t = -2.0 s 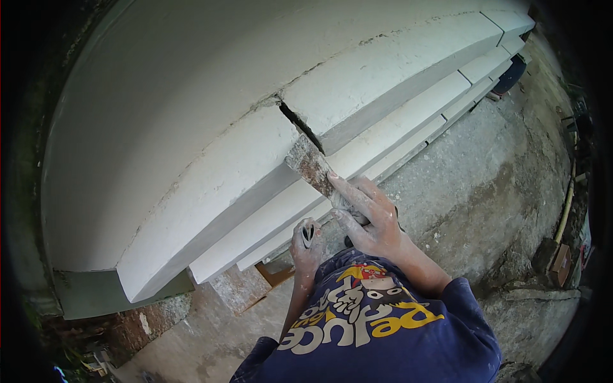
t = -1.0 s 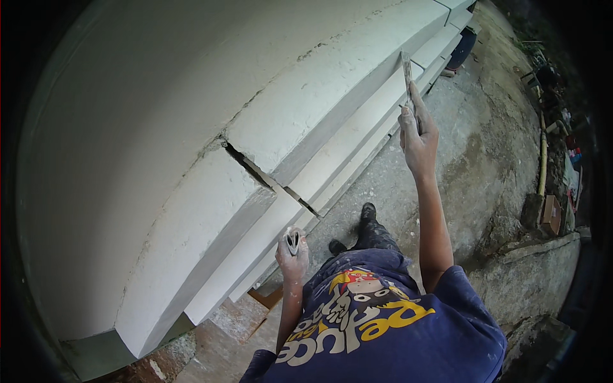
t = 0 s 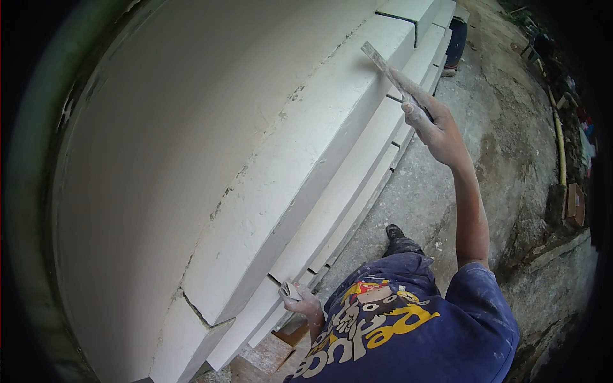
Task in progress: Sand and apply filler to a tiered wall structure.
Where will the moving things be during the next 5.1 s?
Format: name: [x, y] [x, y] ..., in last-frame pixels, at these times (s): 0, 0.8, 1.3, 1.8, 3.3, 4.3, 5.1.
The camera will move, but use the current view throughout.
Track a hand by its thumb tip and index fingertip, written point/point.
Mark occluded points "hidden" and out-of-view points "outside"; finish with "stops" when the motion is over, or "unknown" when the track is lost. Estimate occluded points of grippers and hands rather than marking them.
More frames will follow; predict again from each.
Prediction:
metal putty knife: [391, 76] [367, 114] [371, 102] [390, 75] [358, 182] [320, 244] [299, 268]
folded white sandpaper: [290, 292] [354, 214] [352, 207] [352, 206] [384, 197] [340, 249] [336, 265]
left hand: [295, 283]/[289, 280] [359, 205]/[350, 203] [359, 203]/[350, 198] [358, 201]/[349, 197] [384, 193]/[386, 185] [349, 252]/[338, 238] [317, 274]/[318, 275]
right hand: [403, 108]/[394, 78] [393, 137]/[375, 103] [403, 122]/[385, 86] [415, 95]/[398, 66] [393, 188]/[378, 183] [350, 266]/[350, 251] [335, 271]/[337, 254]

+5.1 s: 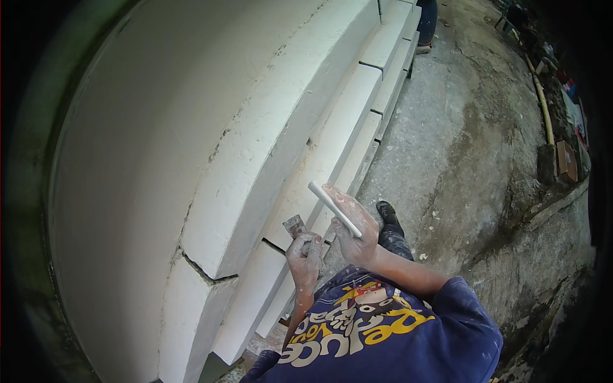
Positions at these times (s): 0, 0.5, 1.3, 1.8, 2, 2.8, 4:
metal putty knife: [299, 235] [287, 209] [303, 208] [300, 209] [297, 212] [288, 222] [289, 197]
folded white sandpaper: [334, 210] [327, 90] [340, 84] [364, 52] [362, 72] [355, 56] [355, 54]
left hand: [317, 238]/[319, 239] [300, 213]/[303, 217] [318, 208]/[323, 215] [316, 208]/[319, 214] [313, 211]/[315, 217] [304, 226]/[301, 228] [299, 214]/[301, 200]
right hand: [334, 219]/[333, 196] [308, 108]/[336, 62] [332, 92]/[326, 59] [364, 56]/[358, 29] [359, 76]/[350, 51] [354, 75]/[360, 33] [357, 71]/[361, 30]

